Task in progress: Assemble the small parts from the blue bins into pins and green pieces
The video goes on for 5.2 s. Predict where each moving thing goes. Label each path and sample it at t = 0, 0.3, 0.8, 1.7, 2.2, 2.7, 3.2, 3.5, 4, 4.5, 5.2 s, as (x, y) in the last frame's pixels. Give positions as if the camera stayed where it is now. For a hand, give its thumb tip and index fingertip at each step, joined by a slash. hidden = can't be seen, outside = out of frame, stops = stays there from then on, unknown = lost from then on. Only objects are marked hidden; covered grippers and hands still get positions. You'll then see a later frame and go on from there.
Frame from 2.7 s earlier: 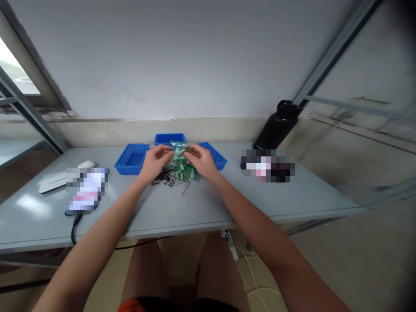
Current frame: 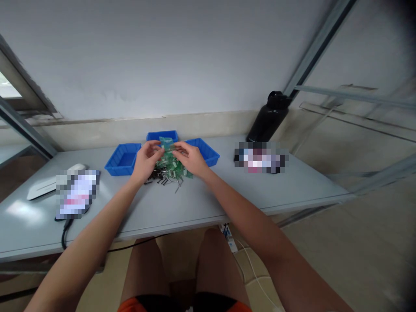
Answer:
left hand: (165, 150)/(162, 145) (166, 151)/(163, 150) (168, 152)/(165, 154) (164, 150)/(163, 150) (165, 151)/(163, 152) (166, 151)/(165, 148) stops
right hand: (172, 152)/(169, 148) (174, 149)/(173, 148) (174, 148)/(173, 149) (176, 146)/(176, 148) (171, 150)/(175, 150) (171, 151)/(170, 153) (174, 147)/(173, 148) (173, 148)/(174, 152) stops

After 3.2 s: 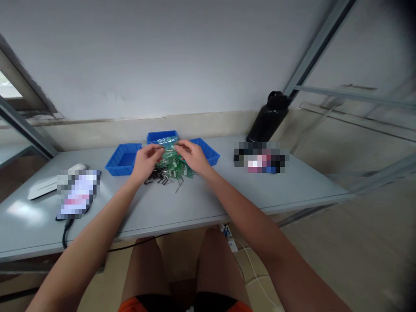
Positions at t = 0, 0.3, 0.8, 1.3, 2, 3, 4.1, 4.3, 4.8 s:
right hand: (174, 147)/(173, 148) (174, 148)/(174, 152) (173, 148)/(176, 153) (174, 148)/(176, 152) (174, 148)/(177, 153) (168, 154)/(169, 149) (174, 149)/(174, 151) stops

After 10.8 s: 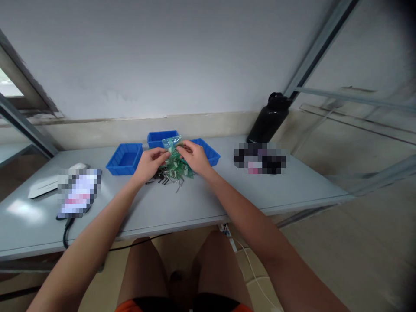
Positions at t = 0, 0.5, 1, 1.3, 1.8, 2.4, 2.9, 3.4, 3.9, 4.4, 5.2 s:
left hand: (170, 154)/(169, 157) (170, 154)/(169, 157) (170, 154)/(168, 157) (170, 154)/(168, 157) (167, 150)/(165, 153) (165, 151)/(165, 146) (167, 151)/(165, 152) stops
right hand: (177, 148)/(178, 151) (176, 147)/(178, 151) (176, 147)/(178, 150) (177, 147)/(177, 151) (178, 144)/(182, 144) (174, 148)/(176, 154) (175, 148)/(176, 149) stops

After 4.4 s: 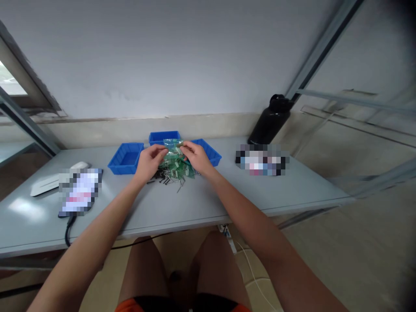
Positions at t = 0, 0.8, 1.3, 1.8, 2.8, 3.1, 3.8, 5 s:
small translucent green plastic bag: (173, 146) (172, 147) (173, 147) (173, 147) (172, 147) (173, 147) (172, 147) (173, 155)

